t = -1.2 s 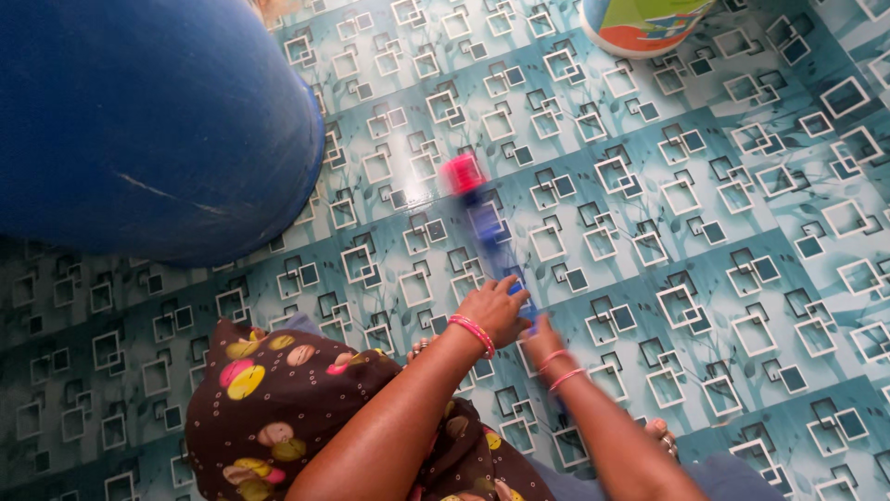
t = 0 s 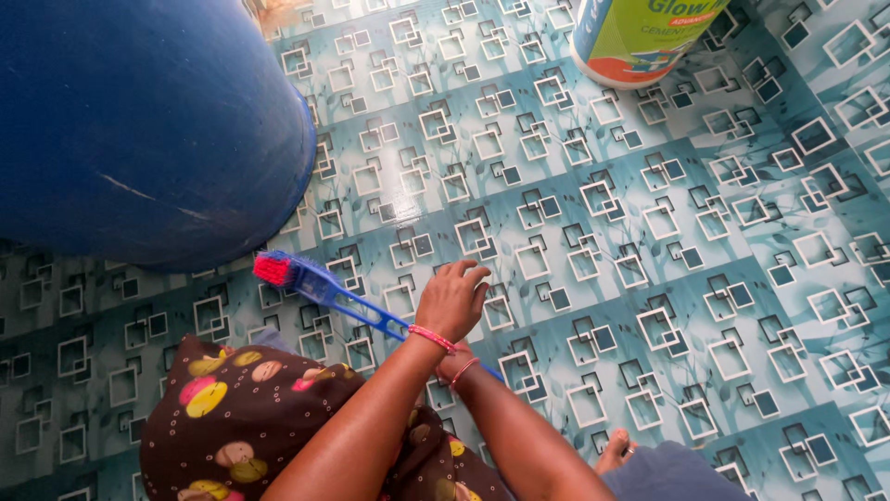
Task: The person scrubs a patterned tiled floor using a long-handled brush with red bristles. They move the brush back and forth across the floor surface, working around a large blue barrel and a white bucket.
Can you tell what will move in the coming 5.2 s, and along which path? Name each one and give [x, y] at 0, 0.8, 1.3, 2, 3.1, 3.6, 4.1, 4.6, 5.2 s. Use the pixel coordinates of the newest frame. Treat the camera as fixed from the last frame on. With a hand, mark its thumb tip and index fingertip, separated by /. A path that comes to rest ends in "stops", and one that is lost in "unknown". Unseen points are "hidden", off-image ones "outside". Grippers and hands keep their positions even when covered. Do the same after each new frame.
blue long-handled brush with red bristles: [364, 310] [533, 228] [504, 235] [397, 295] [578, 227] [613, 273] [585, 275] [581, 240] [546, 252]
left hand: [484, 290]/[486, 276] [483, 306]/[480, 285] [482, 311]/[478, 290] [505, 321]/[501, 297] [524, 319]/[509, 296] outside outside outside [123, 426]/[120, 403]
right hand: [422, 332]/[417, 308] [531, 272]/[542, 282] [517, 285]/[530, 292] [445, 343]/[450, 321] [551, 263]/[555, 276] [578, 263]/[583, 269] [562, 269]/[565, 277] [549, 280]/[550, 288] [521, 284]/[526, 297]

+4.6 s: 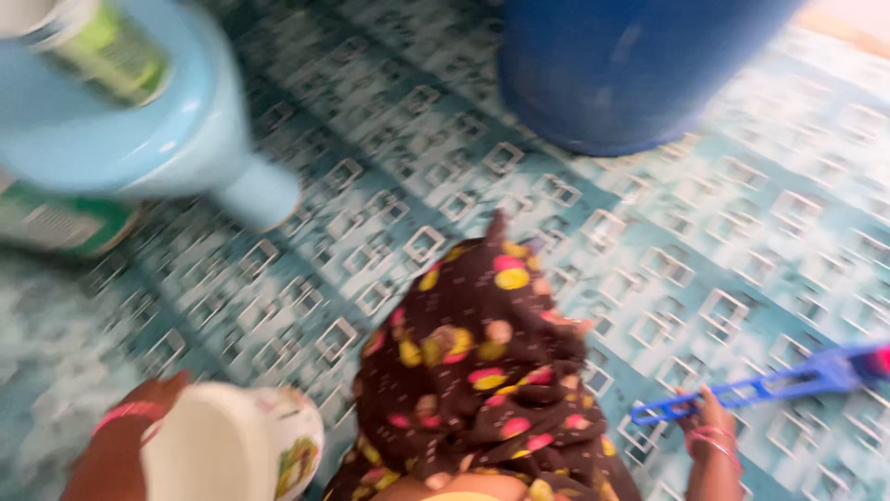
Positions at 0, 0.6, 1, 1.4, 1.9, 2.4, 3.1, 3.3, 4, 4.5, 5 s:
blue long-handled brush with red bristles: [772, 387] [730, 361] [732, 369] [723, 401] [553, 274] [708, 386] [723, 374] [763, 462] [699, 367] [654, 331] [720, 362]
left hand: [215, 386]/[208, 396] [512, 127]/[516, 113] [739, 244]/[740, 228] [666, 223]/[667, 204] [619, 325]/[616, 307] [614, 313]/[611, 295] [616, 298]/[612, 283] [617, 295]/[612, 280] [637, 301]/[639, 285] [651, 300]/[652, 283] [641, 272]/[662, 240]
right hand: [703, 377]/[690, 382] [682, 354]/[668, 365] [694, 370]/[678, 383] [678, 391]/[656, 403] [559, 339]/[571, 346] [670, 383]/[647, 397] [683, 378]/[665, 394] [724, 430]/[686, 428] [669, 384]/[660, 403] [630, 354]/[627, 371] [690, 371]/[682, 390]

